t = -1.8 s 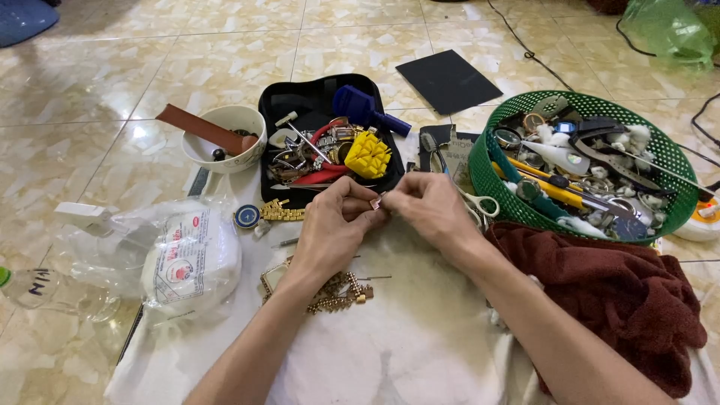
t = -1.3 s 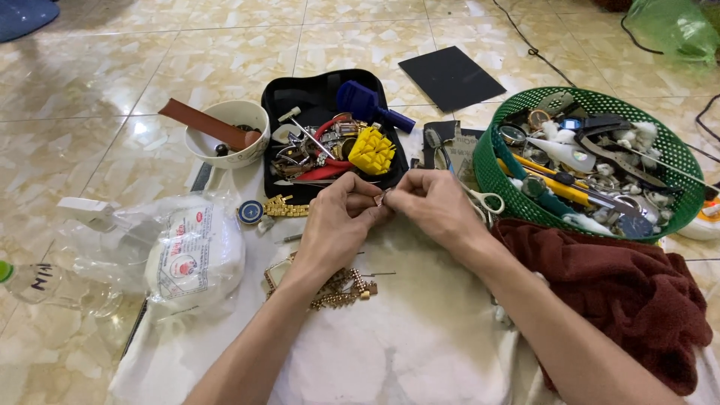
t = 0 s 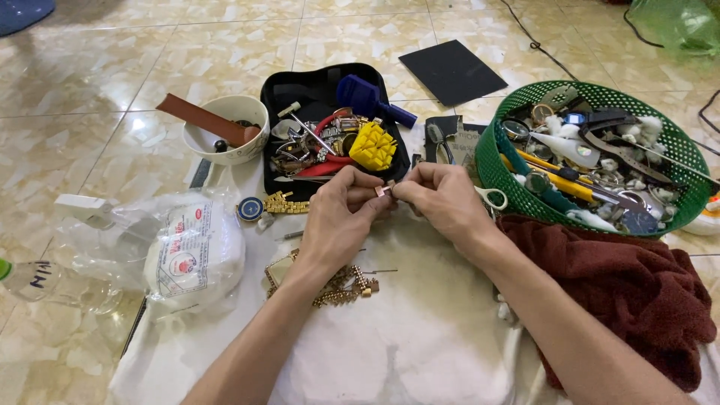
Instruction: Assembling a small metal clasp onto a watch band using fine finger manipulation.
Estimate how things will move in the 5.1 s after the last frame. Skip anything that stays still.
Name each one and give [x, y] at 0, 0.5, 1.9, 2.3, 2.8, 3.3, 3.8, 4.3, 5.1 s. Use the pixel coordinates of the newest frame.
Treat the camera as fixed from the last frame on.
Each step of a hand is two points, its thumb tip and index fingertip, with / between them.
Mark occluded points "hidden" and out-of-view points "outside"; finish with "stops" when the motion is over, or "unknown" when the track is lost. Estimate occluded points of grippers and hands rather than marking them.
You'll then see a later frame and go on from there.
left hand: [386, 202]/[383, 185] [380, 196]/[383, 179] [382, 200]/[381, 166] [378, 196]/[379, 166] [383, 209]/[383, 171] [386, 207]/[382, 169] [400, 205]/[382, 177] [395, 205]/[386, 182] [379, 200]/[384, 189]

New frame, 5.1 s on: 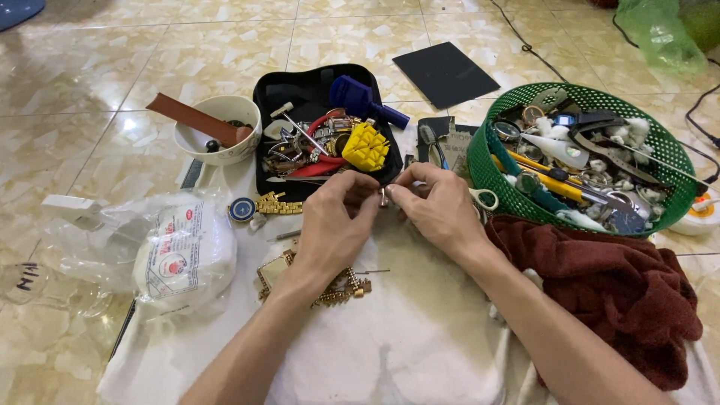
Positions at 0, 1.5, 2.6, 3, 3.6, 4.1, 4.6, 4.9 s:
left hand: [375, 200]/[379, 189] [374, 211]/[378, 178] [387, 207]/[388, 181] [381, 204]/[381, 174] [384, 209]/[389, 183] stops

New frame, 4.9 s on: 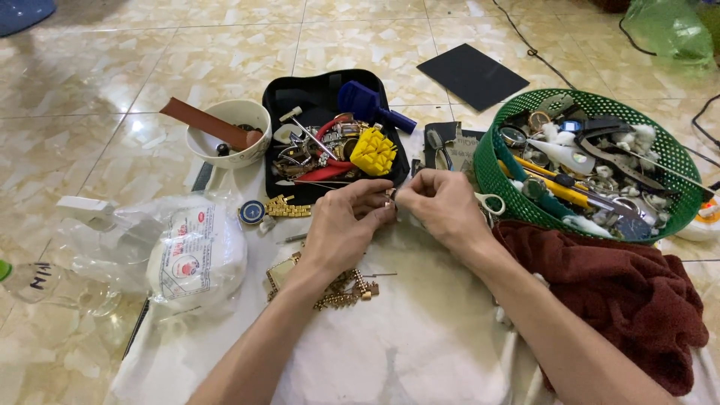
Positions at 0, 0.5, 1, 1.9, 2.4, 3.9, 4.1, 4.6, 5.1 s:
right hand: [400, 196]/[401, 203] [400, 199]/[401, 204] [402, 196]/[402, 199] [402, 195]/[401, 199] [403, 189]/[401, 185] [400, 198]/[386, 184] [399, 199]/[392, 180] [400, 195]/[392, 188] [401, 198]/[394, 186]

